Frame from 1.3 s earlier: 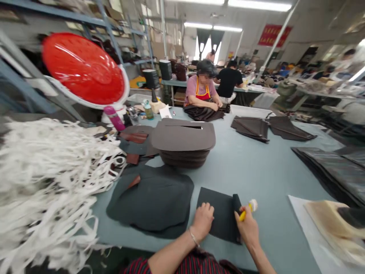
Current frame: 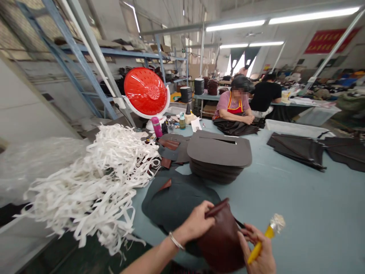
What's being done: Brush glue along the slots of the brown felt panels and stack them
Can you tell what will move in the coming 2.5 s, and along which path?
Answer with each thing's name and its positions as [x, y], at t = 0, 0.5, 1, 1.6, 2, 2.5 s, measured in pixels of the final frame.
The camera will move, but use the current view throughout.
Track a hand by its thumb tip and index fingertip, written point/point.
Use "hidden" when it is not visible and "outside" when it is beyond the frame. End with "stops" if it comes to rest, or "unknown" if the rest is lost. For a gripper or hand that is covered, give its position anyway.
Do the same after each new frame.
yellow-handled glue brush: [265, 239] [271, 250] [264, 251] outside outside outside
green-backed brown leather scrap: [221, 236] [171, 152] [174, 148] stops
dark green leather panel: [182, 199] [182, 199] [189, 209] outside [319, 264] [308, 254]
left hand: [211, 220]/[215, 210] [183, 170]/[178, 164] [175, 200]/[172, 199] [331, 257]/[309, 220] [270, 227]/[253, 209] [262, 250]/[263, 238]
right hand: [240, 236]/[251, 236] [249, 243]/[255, 244] [247, 245]/[251, 248] outside outside [342, 270]/[348, 268]

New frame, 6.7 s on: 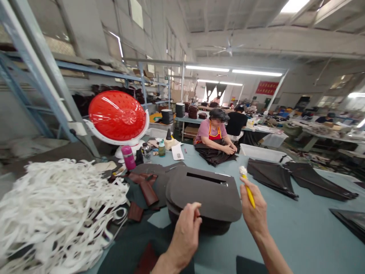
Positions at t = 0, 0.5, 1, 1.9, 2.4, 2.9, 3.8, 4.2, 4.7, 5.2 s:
yellow-handled glue brush: [248, 188] [181, 174] [245, 180] [245, 238] [207, 182] [214, 177] [271, 225] outside outside outside
slotted brown felt panel: [204, 194] [204, 191] [204, 191] [204, 191] [204, 191] [204, 191] [213, 196] [302, 269] outside outside
left hand: [197, 217]/[200, 208] [214, 227]/[209, 210] [210, 223]/[212, 208] [184, 187]/[187, 186] [193, 200]/[193, 192] [193, 200]/[193, 192] [243, 200]/[241, 199] outside/[320, 269] outside outside
right hand: [241, 187]/[239, 180] [180, 172]/[179, 174] [239, 174]/[239, 180] [237, 229]/[237, 228] [208, 180]/[206, 181] [213, 175]/[211, 176] [261, 220]/[255, 218] outside outside outside

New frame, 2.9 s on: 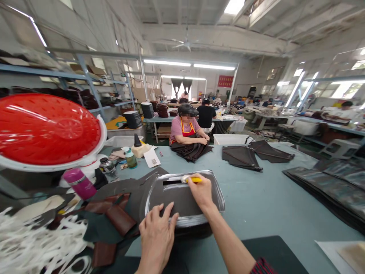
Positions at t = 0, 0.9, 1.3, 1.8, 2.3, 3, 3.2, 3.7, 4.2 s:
yellow-handled glue brush: [192, 180] [251, 214] [324, 264] outside outside outside outside outside outside
slotted brown felt panel: [184, 198] [194, 206] [290, 255] outside outside outside outside outside outside
left hand: [172, 214]/[172, 203] [223, 198]/[221, 195] [302, 273]/[299, 252] outside outside outside outside stops
right hand: [190, 178]/[189, 180] [242, 212]/[236, 211] [310, 250]/[306, 249] outside outside outside outside outside outside

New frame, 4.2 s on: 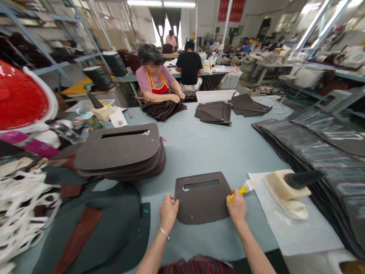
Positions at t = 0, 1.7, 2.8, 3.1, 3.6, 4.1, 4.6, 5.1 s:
yellow-handled glue brush: [241, 191] [232, 184] [205, 195] [236, 180] [241, 179] [165, 137] [71, 125] [150, 117]
slotted brown felt panel: [203, 198] [163, 167] stops
dark green leather panel: [108, 221] [101, 225] [174, 220] [205, 198] [208, 195] [29, 197] stops
left hand: [176, 200]/[173, 199] [117, 217]/[118, 218] [148, 214]/[149, 215] [180, 192]/[181, 190] [184, 190]/[182, 186] [110, 164]/[105, 155] [100, 165]/[97, 156] [100, 165]/[97, 156]
right hand: [230, 195]/[232, 193] [220, 188]/[224, 187] [203, 205]/[198, 205] [232, 187]/[228, 185] [236, 185]/[233, 181] [154, 137]/[162, 134] [63, 127]/[68, 129] [146, 115]/[150, 121]

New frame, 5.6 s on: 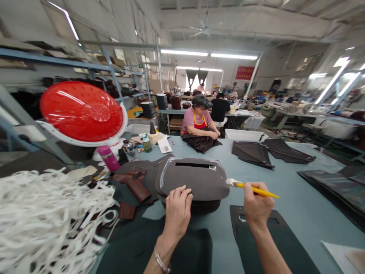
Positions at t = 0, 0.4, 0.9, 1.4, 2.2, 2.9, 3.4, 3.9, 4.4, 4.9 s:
yellow-handled glue brush: [251, 189] [192, 204] [194, 169] [194, 162] [200, 155] [236, 185] [276, 212] outside outside [330, 261]
slotted brown felt panel: [194, 179] [194, 179] [194, 179] [194, 179] [194, 179] [192, 179] [254, 204] [282, 269] outside [294, 268]
left hand: [189, 195]/[190, 188] [170, 174]/[174, 175] [186, 185]/[183, 178] [182, 184]/[182, 176] [180, 184]/[181, 177] [223, 172]/[218, 175] [268, 216]/[264, 209] [257, 253]/[255, 249] outside [262, 261]/[257, 269]
right hand: [246, 185]/[246, 189] [190, 206]/[187, 205] [191, 168]/[190, 167] [195, 160]/[194, 161] [200, 153]/[199, 156] [231, 184]/[225, 180] [268, 209]/[264, 209] outside outside [320, 261]/[321, 260]

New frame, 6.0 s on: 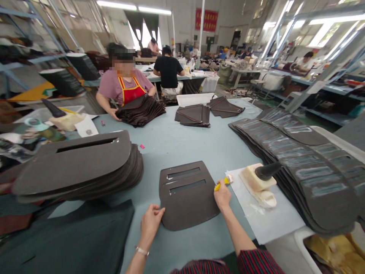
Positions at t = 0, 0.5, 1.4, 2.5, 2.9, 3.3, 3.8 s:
yellow-handled glue brush: [223, 183] [223, 182] [207, 188] [215, 199] [226, 195] [225, 185] [216, 172]
slotted brown felt panel: [190, 200] [190, 200] [185, 192] stops
dark green leather panel: hidden [71, 252] [73, 257] [181, 232] [195, 223] [195, 222] [193, 210]
left hand: [163, 208]/[159, 210] [163, 209]/[160, 208] [117, 237]/[121, 232] [155, 232]/[149, 223] [170, 225]/[169, 219] [163, 207]/[157, 204] [165, 194]/[158, 192]
right hand: [218, 187]/[218, 184] [217, 187]/[218, 184] [198, 194]/[203, 193] [213, 208]/[209, 205] [224, 204]/[220, 200] [221, 189]/[219, 186] [209, 179]/[210, 175]

